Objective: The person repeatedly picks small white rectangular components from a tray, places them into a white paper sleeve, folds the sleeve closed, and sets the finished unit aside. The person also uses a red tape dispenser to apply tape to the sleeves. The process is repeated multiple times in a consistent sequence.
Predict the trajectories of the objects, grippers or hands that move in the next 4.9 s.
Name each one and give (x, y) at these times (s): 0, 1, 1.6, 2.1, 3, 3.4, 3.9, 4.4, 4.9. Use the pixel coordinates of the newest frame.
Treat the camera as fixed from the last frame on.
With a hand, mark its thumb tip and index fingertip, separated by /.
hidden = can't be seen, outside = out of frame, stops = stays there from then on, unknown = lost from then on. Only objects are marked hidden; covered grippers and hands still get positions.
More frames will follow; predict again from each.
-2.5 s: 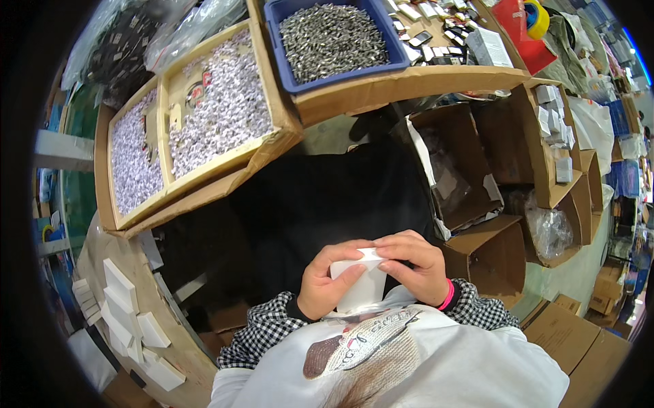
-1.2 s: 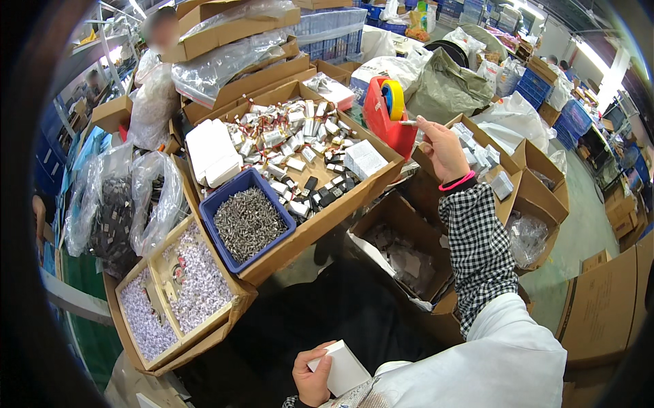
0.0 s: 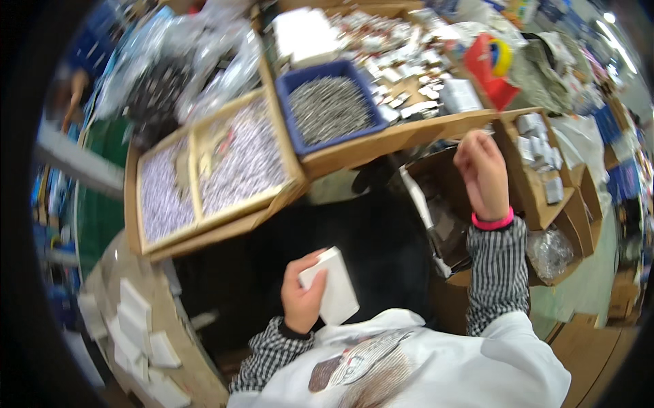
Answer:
white paper sleeve: (332, 287) (340, 280) (337, 284) (383, 293) (360, 259) (362, 262) (354, 261) (352, 260) (348, 259)
small folded paper leaflet: (462, 95) (462, 95) (462, 95) (462, 95) (457, 104) (478, 102) (405, 101) (410, 102) (388, 81)
left hand: (325, 273)/(317, 261) (341, 288)/(339, 264) (338, 276)/(324, 252) (368, 301)/(383, 253) (363, 285)/(370, 258) (364, 286)/(372, 260) (359, 286)/(367, 261) (356, 285)/(365, 259) (354, 285)/(362, 257)
right hand: (469, 143)/(466, 142) (345, 271)/(347, 252) (344, 293)/(345, 270) (372, 269)/(373, 269) (467, 100)/(454, 85) (486, 101)/(490, 89) (412, 108)/(405, 90) (414, 106)/(411, 98) (391, 88)/(396, 67)

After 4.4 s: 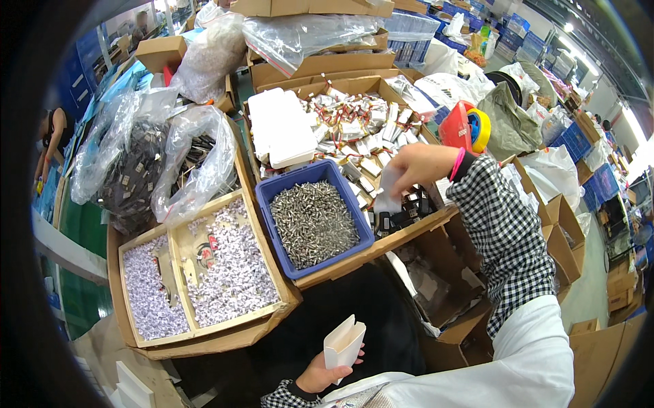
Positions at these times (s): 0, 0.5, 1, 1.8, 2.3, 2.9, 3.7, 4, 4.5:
white paper sleeve: (344, 345) (340, 345) (332, 352) (343, 356) (341, 362) (342, 366) (333, 372) (298, 377) (250, 366)
small folded paper leaflet: (389, 190) (365, 164) (416, 160) (355, 342) hidden hidden hidden hidden hidden
left hand: (352, 368)/(356, 341) (351, 369)/(353, 340) (313, 368)/(346, 337) (335, 367)/(354, 343) (316, 379)/(361, 349) (317, 372)/(354, 351) (298, 382)/(351, 353) (259, 391)/(316, 353) (214, 383)/(260, 332)
right hand: (395, 197)/(391, 185) (369, 174)/(373, 148) (419, 167)/(412, 156) (371, 337)/(352, 334) (353, 348)/(338, 348) (362, 365)/(349, 348) (194, 170)/(195, 164) (202, 151)/(206, 151) (181, 242)/(151, 215)

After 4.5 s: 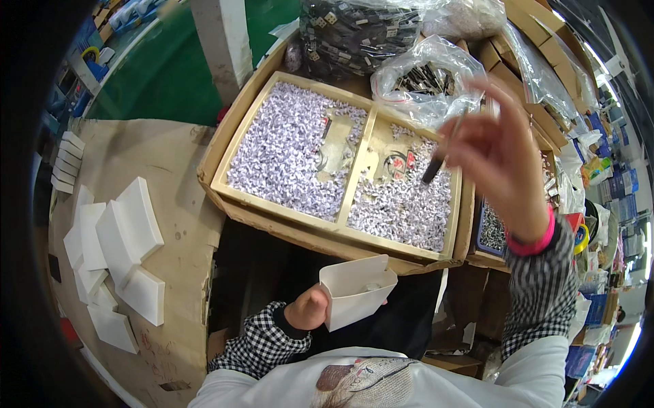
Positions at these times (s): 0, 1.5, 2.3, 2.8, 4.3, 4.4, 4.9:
white paper sleeve: (358, 293) (360, 297) (364, 299) (366, 298) (409, 318) (411, 317) (415, 329)
left hand: (309, 293)/(376, 263) (317, 298)/(376, 264) (326, 299)/(378, 263) (330, 300)/(382, 263) (391, 315)/(422, 289) (393, 313)/(423, 288) (405, 328)/(428, 308)
right hand: (451, 150)/(450, 103) (376, 182)/(371, 174) (380, 169)/(384, 164) (376, 169)/(378, 163) (511, 210)/(507, 200) (510, 222)/(507, 212) (441, 320)/(449, 305)

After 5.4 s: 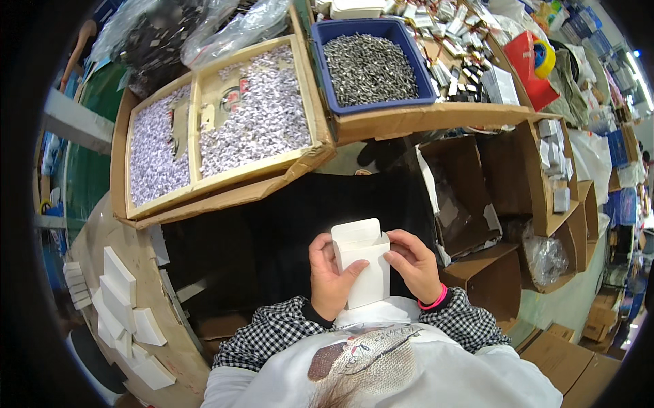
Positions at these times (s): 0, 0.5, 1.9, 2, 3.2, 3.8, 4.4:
white paper sleeve: (363, 262) (363, 265) (396, 266) (396, 266) (373, 274) (376, 277) (372, 273)
left hand: (365, 262)/(333, 232) (355, 268)/(350, 251) (404, 287)/(383, 227) (404, 286)/(383, 227) (371, 282)/(372, 249) (371, 285)/(376, 257) (368, 282)/(370, 256)
right hand: (386, 258)/(386, 233) (383, 261)/(381, 247) (404, 258)/(395, 236) (405, 258)/(396, 236) (397, 258)/(387, 250) (399, 262)/(391, 254) (398, 269)/(394, 255)

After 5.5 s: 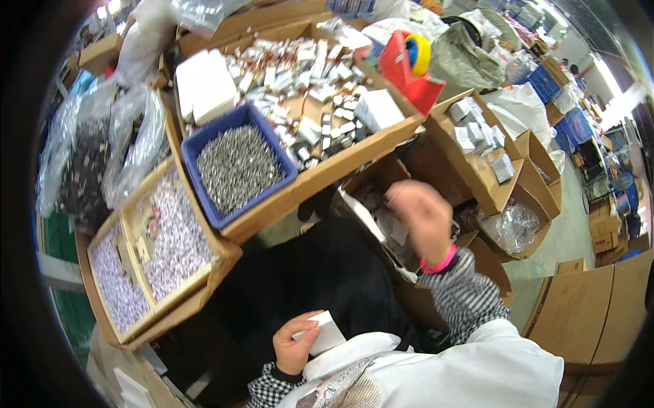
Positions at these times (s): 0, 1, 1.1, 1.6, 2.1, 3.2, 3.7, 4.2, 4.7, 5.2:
white paper sleeve: (324, 334) (317, 329) (316, 330) (316, 327) (324, 320) (286, 315) outside stops
white paper sleeve: hidden hidden hidden hidden hidden hidden hidden (212, 77) (193, 65) (218, 326)
left hand: (320, 331)/(317, 325) (315, 326)/(311, 322) (315, 327)/(310, 322) (312, 328)/(307, 318) (319, 331)/(309, 309) (249, 320)/(258, 301) (253, 319)/(259, 311) (266, 311)/(271, 307) (273, 314)/(275, 298) (218, 387)/(201, 265)
right hand: (397, 206)/(396, 199) (443, 87)/(432, 93) (440, 92)/(429, 94) (437, 121)/(430, 115) (324, 316)/(318, 294) (295, 320)/(281, 306) (169, 397)/(151, 385) (236, 81)/(260, 70) (240, 66)/(249, 76) (300, 317)/(282, 296)

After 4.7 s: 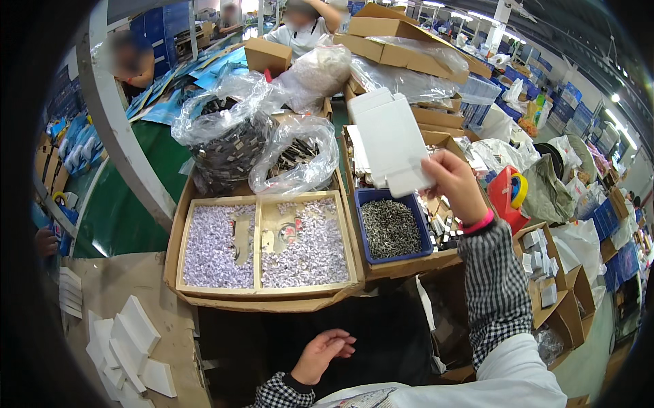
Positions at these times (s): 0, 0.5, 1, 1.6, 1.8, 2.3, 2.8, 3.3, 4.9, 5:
white paper sleeve: (391, 142) (337, 326) (349, 339) (367, 335) (367, 339) (369, 356) (382, 355) (377, 353) (382, 359) (382, 361)
left hand: (341, 343)/(346, 332) (328, 366)/(347, 278) (369, 372)/(370, 299) (379, 346)/(357, 307) (382, 349)/(366, 310) (371, 386)/(383, 336) (367, 365)/(379, 342) (366, 353)/(365, 341) (368, 361)/(368, 348) (368, 361)/(368, 349)
right hand: (426, 164)/(425, 172) (400, 340)/(389, 324) (389, 339)/(391, 323) (398, 361)/(396, 361) (392, 361)/(391, 354) (408, 362)/(399, 345) (397, 355)/(395, 329) (393, 352)/(391, 334) (397, 357)/(397, 348) (397, 356)/(397, 348)

